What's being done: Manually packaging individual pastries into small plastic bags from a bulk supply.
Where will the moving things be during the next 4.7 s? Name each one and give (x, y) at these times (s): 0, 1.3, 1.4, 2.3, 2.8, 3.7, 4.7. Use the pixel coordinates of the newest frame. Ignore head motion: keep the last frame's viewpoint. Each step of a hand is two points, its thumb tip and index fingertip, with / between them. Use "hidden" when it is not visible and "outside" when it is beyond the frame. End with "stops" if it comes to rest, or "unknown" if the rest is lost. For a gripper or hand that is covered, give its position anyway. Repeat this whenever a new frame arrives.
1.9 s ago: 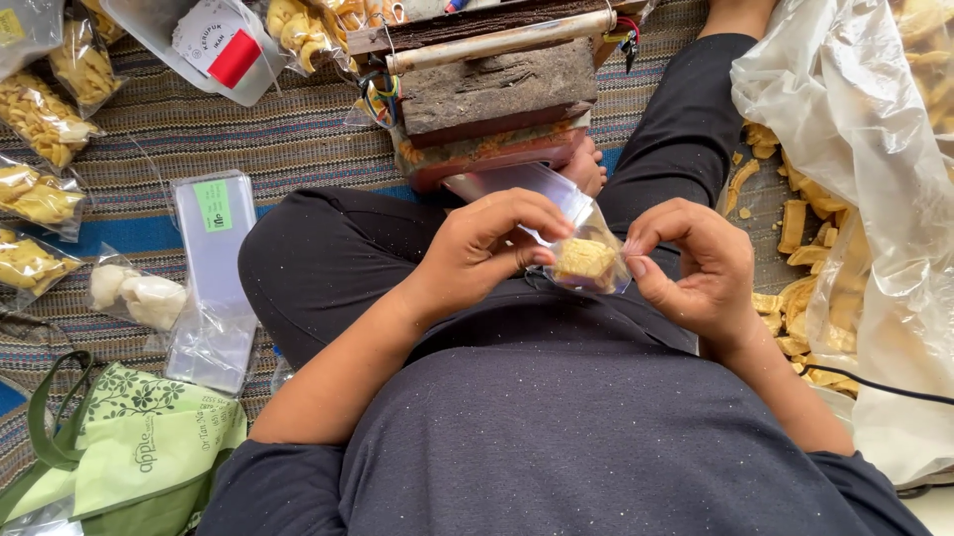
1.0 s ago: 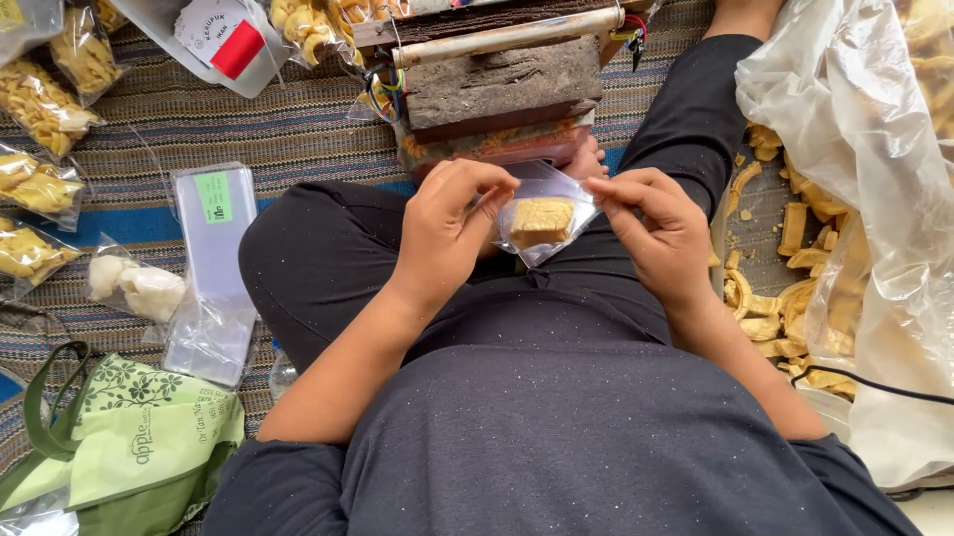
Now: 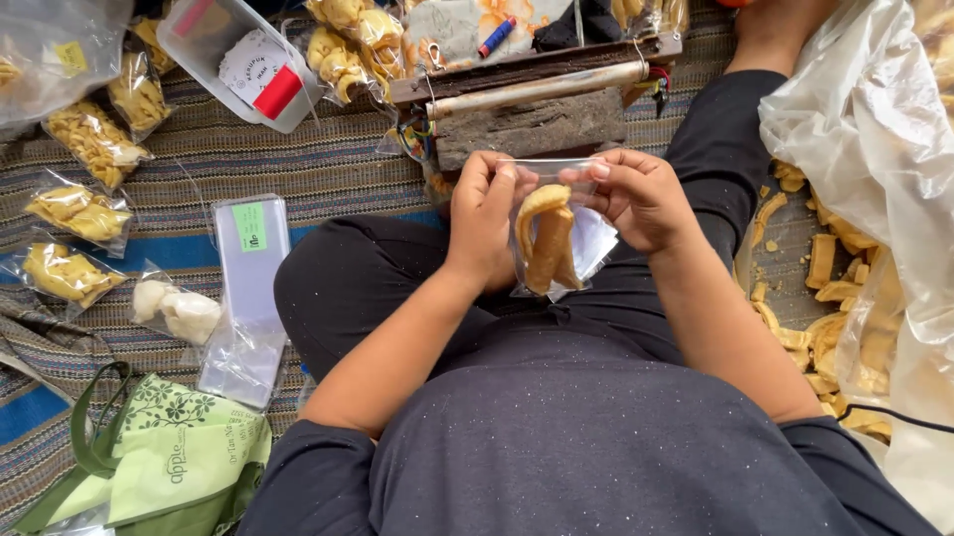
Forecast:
clear plastic bag filled with pastries: (547, 231) (539, 179) (539, 179) (535, 183) (559, 260) (673, 22) hidden
left hand: (509, 169)/(517, 179) (488, 120)/(483, 126) (489, 120)/(484, 126) (490, 139)/(487, 143) (548, 249)/(545, 247) (532, 292)/(527, 256) (529, 270)/(535, 265)
right hand: (593, 169)/(593, 173) (573, 103)/(575, 106) (572, 103)/(574, 106) (579, 129)/(577, 132) (550, 247)/(560, 240) (793, 165)/(752, 80) (554, 321)/(558, 261)

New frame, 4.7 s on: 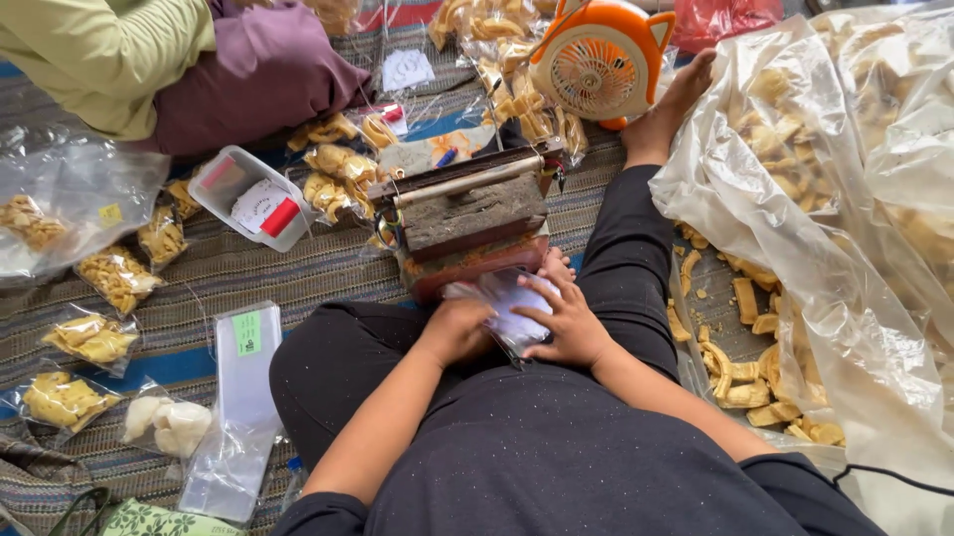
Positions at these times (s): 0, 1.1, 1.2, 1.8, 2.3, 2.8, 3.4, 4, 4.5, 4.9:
small clear plastic bag: (499, 305) (488, 291) (482, 304) (481, 301) (490, 291) (507, 276) (531, 292) (506, 295) stops
pale yellow pastry strip: hidden hidden hidden hidden hidden (657, 298) (549, 299) (517, 304) (519, 299) (521, 295)
left hand: (492, 325)/(496, 319) (463, 288)/(459, 290) (460, 290)/(454, 291) (479, 305)/(463, 294) (490, 314)/(483, 269) (516, 298)/(540, 268) (539, 323)/(558, 282) (515, 322)/(536, 288) (536, 340)/(527, 280) (519, 317)/(517, 280)
right hand: (516, 360)/(511, 308) (552, 283)/(565, 271) (562, 275)/(571, 263) (696, 411)/(754, 378) (724, 359)/(732, 323) (681, 303)/(674, 284) (557, 313)/(566, 300) (715, 283)/(715, 272) (630, 308)/(627, 291) (619, 309)/(618, 287)

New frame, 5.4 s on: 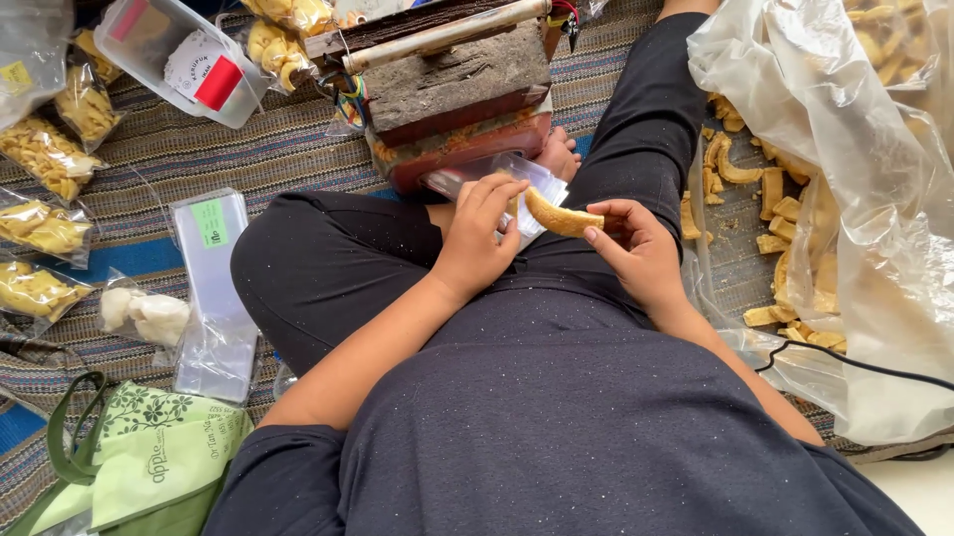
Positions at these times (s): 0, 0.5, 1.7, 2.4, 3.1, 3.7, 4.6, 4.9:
small clear plastic bag: (504, 197) (512, 185) (497, 184) (492, 200) (549, 199) (541, 216) (519, 207) (504, 189)
pale yellow pastry strip: (503, 192) (500, 184) (492, 168) (479, 181) (550, 230) (532, 229) (513, 212) (494, 195)
long golden pastry strip: (560, 217) (576, 221) (560, 208) (517, 222) (534, 192) (536, 204) (529, 225) (517, 205)
left hand: (508, 224)/(527, 185) (573, 262)/(592, 256) (479, 171)/(462, 132) (495, 183)/(507, 185) (526, 236)/(538, 193) (538, 263)/(536, 199) (535, 248)/(534, 202) (523, 231)/(515, 189)
right hand: (589, 231)/(593, 205) (587, 232)/(583, 213) (596, 219)/(609, 210) (549, 239)/(550, 229) (581, 240)/(566, 149) (543, 255)/(561, 177) (538, 208)/(542, 191) (753, 136)/(753, 116)

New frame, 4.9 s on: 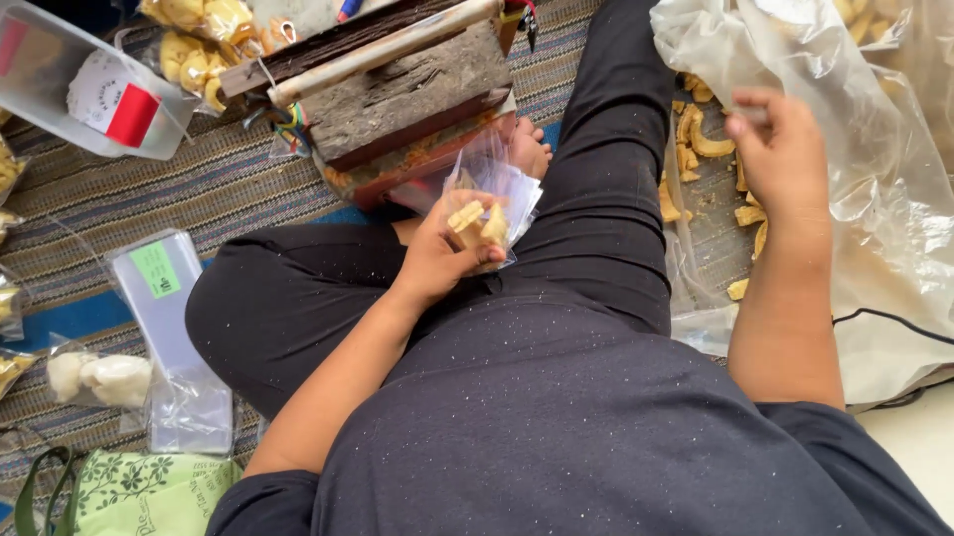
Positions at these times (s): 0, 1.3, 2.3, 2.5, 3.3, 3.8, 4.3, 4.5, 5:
small clear plastic bag: (477, 211) (495, 248) (494, 255) (484, 242) (484, 250) (501, 288) (510, 329) (490, 290) (458, 247)
pale yellow pastry strip: (467, 219) (479, 271) (475, 283) (469, 282) (485, 268) (500, 309) (498, 349) (480, 308) (447, 264)
long golden pastry strip: (493, 226) (496, 235) (488, 250) (479, 253) (484, 265) (501, 305) (500, 344) (485, 301) (457, 253)
curved golden pastry piece: hidden (544, 208) (519, 238) (505, 214) (491, 242) (508, 289) (511, 318) (493, 278) (461, 233)
left hand: (504, 254)/(489, 209) (482, 236)/(500, 219) (498, 276)/(495, 223) (491, 277)/(489, 232) (502, 299)/(480, 212) (468, 291)/(465, 276) (445, 334)/(443, 323) (434, 277)/(434, 277) (420, 239)/(416, 226)
right hand: (734, 121)/(733, 99) (573, 175)/(538, 187) (536, 185)/(518, 211) (578, 274)/(514, 215) (531, 239)/(540, 225) (566, 279)/(572, 270) (610, 285)/(619, 288) (569, 247)/(589, 244) (498, 212)/(496, 184)

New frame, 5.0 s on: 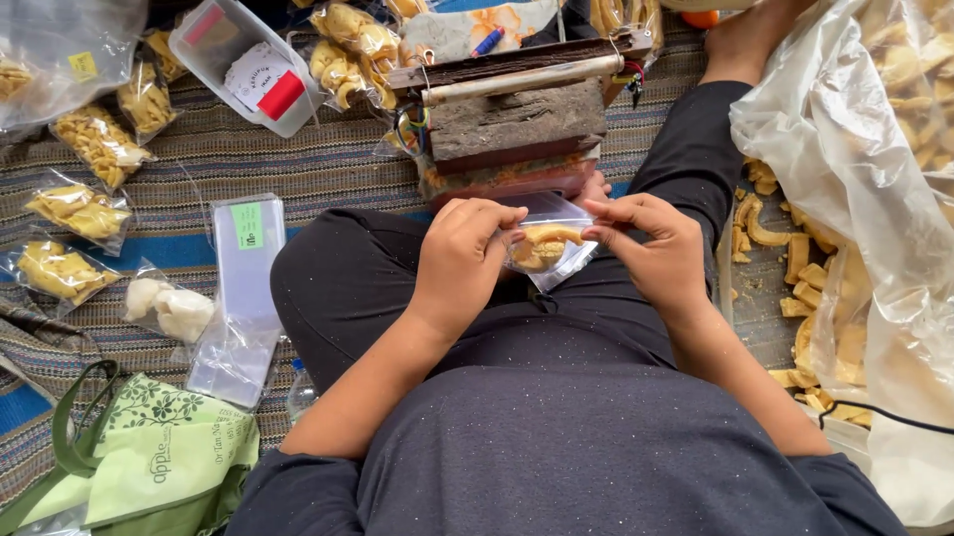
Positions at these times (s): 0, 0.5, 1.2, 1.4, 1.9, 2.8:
small clear plastic bag: (547, 244) (529, 220) (525, 168) (523, 164) stops
pale yellow pastry strip: (534, 256) (516, 236) (528, 197) (527, 192) stops
long golden pastry strip: (546, 249) (529, 224) (516, 171) (515, 167) stops
curved golden pastry piece: (553, 232) (536, 205) (528, 141) (527, 136) stops
left hand: (521, 227)/(522, 215) (505, 195)/(500, 196) (481, 115)/(476, 122) (478, 112)/(473, 120) (477, 105)/(470, 118) (474, 106)/(465, 118)
right hand: (585, 225)/(591, 201) (563, 194)/(572, 196) (561, 103)/(562, 109) (556, 96)/(557, 104) (554, 89)/(556, 97) (554, 87)/(556, 95)

